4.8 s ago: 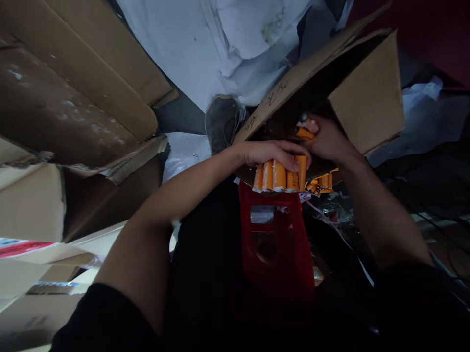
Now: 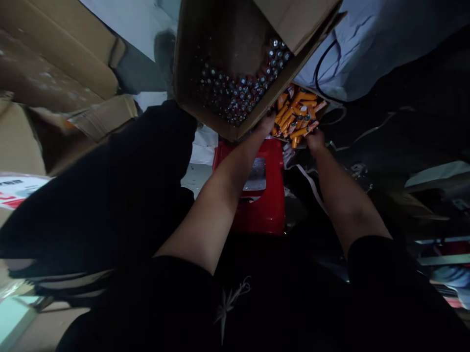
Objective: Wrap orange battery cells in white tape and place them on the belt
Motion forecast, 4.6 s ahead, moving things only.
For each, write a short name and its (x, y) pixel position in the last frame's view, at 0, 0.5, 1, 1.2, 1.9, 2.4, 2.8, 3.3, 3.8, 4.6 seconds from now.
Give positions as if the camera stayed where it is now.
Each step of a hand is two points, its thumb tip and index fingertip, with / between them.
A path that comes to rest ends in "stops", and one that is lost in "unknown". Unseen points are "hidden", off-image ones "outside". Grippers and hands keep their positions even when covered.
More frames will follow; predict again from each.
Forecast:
small cardboard box of orange cells: (297, 116) (299, 114) (315, 175) outside outside outside outside stops
right hand: (300, 130)/(301, 126) (307, 132)/(306, 126) (330, 207)/(323, 191) outside/(359, 341) outside outside/(344, 350) outside/(342, 349) outside outside outside

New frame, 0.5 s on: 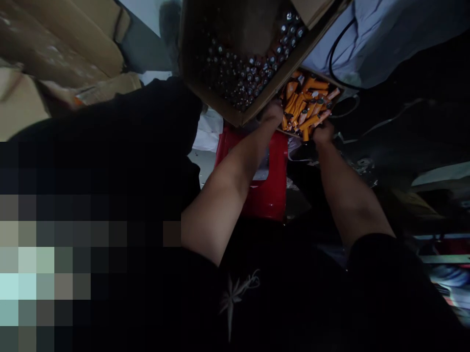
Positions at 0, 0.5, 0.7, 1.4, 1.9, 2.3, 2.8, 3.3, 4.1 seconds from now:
small cardboard box of orange cells: (307, 105) (317, 164) outside outside outside outside stops
right hand: (313, 123)/(312, 118) (330, 198)/(324, 182) (347, 335)/(344, 316) outside (325, 341)/(331, 331) (330, 344)/(329, 330) (333, 348)/(330, 335) outside/(307, 345) outside

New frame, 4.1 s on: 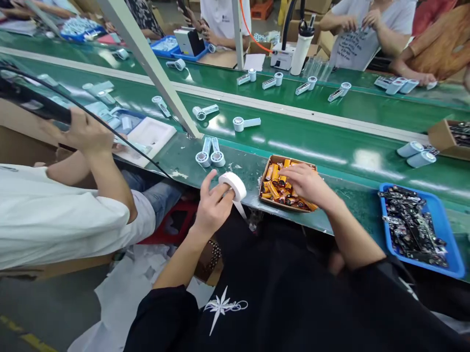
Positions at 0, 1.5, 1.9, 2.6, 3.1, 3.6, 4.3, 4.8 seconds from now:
white tape roll: (232, 186) (280, 196) (282, 197) (285, 194) (280, 182) (304, 188) (246, 167) (251, 172)
orange battery cell: hidden (313, 186) (301, 192) (316, 188) (340, 179) (361, 177) (370, 188) (362, 204)
left hand: (229, 195)/(237, 195) (275, 202)/(285, 200) (275, 202)/(280, 201) (290, 204)/(292, 196) (276, 189)/(285, 182) (295, 197)/(306, 193) (242, 176)/(244, 167) (245, 181)/(244, 169)
right hand: (285, 182)/(274, 180) (311, 188)/(308, 175) (301, 199)/(291, 192) (307, 186)/(321, 176) (325, 182)/(339, 172) (343, 181)/(363, 173) (363, 186)/(377, 177) (355, 199)/(367, 191)

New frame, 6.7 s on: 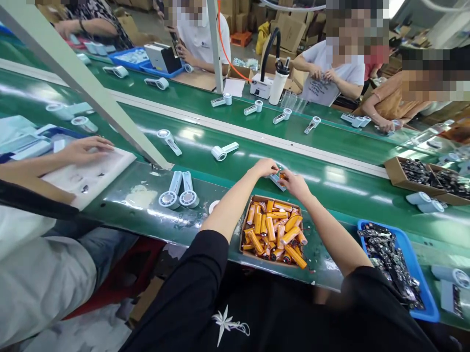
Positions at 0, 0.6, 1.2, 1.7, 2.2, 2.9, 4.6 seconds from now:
white tape roll: (214, 207) (214, 207) (241, 233) (247, 235) (249, 236) (275, 252) (222, 213)
orange battery cell: (282, 177) (295, 192) stops
orange battery cell: hidden hidden hidden hidden (282, 263) (339, 241) (286, 169)
light blue fan housing: (278, 180) (338, 204) stops
light blue fan housing: (224, 151) (224, 151) (224, 151) (224, 151) (224, 151) (224, 151) (273, 175)
left hand: (276, 172)/(277, 173) (249, 190)/(252, 185) (232, 248)/(243, 245) (241, 249)/(253, 245) (239, 246)/(255, 241) (268, 258)/(275, 249) (264, 171)/(265, 171)
right hand: (279, 181)/(278, 175) (290, 193)/(288, 182) (248, 295)/(244, 299) (277, 229)/(264, 230) (269, 249)/(267, 231) (323, 210)/(322, 201) (276, 170)/(277, 161)

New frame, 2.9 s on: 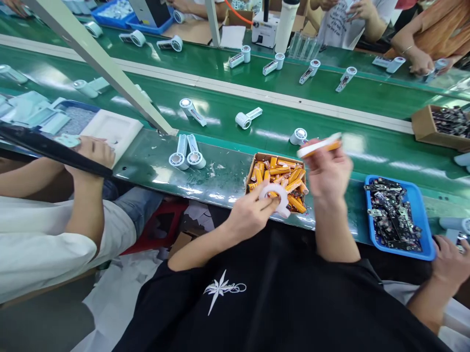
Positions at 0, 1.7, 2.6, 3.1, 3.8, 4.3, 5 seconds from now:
white tape roll: (274, 198) (227, 175) (227, 175) (248, 181) (245, 177) (259, 190) (269, 186)
orange battery cell: (320, 148) (285, 122) (307, 140) stops
orange battery cell: hidden hidden hidden hidden hidden (283, 182) (294, 165)
light blue fan housing: (248, 117) (274, 132) (300, 135) stops
left hand: (267, 201)/(273, 194) (267, 133)/(268, 133) (251, 147)/(251, 143) (246, 190)/(250, 183) (240, 190)/(252, 184) (251, 199)/(263, 195) (273, 202)/(277, 192)
right hand: (319, 149)/(320, 144) (279, 128)/(279, 119) (301, 156)/(296, 151) (274, 209)/(268, 198) (267, 178)/(263, 176) (272, 196)/(277, 176) (299, 162)/(311, 151)

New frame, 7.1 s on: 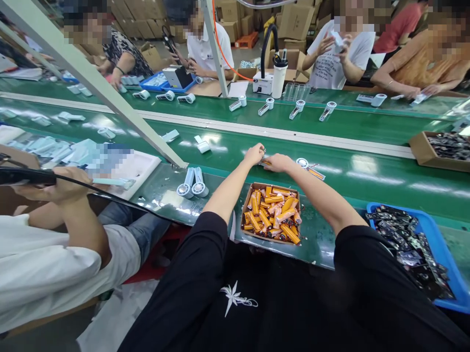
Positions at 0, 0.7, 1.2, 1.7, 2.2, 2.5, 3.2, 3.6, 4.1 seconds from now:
white tape roll: hidden (241, 208) (243, 206) (251, 213) (261, 207) (245, 214) (230, 205) stops
orange battery cell: hidden hidden hidden (274, 195) (283, 195) (353, 182) (357, 204) (274, 158) (260, 161)
light blue fan housing: (263, 160) (255, 178) stops
light blue fan housing: (202, 144) (202, 144) (202, 144) (202, 144) (202, 144) (202, 144) (233, 143) (248, 162) (251, 164)
left hand: (263, 154)/(265, 150) (237, 218)/(243, 212) (232, 218)/(243, 213) (242, 222)/(253, 217) (257, 221)/(267, 213) (242, 224)/(247, 219) (237, 155)/(237, 151) (248, 163)/(250, 163) (254, 158)/(256, 159)
right hand: (265, 167)/(263, 163) (279, 229)/(274, 217) (271, 204)/(271, 196) (271, 205)/(273, 197) (274, 201)/(279, 189) (339, 188)/(347, 181) (346, 205)/(373, 193) (272, 163)/(274, 151) (259, 165)/(255, 159)

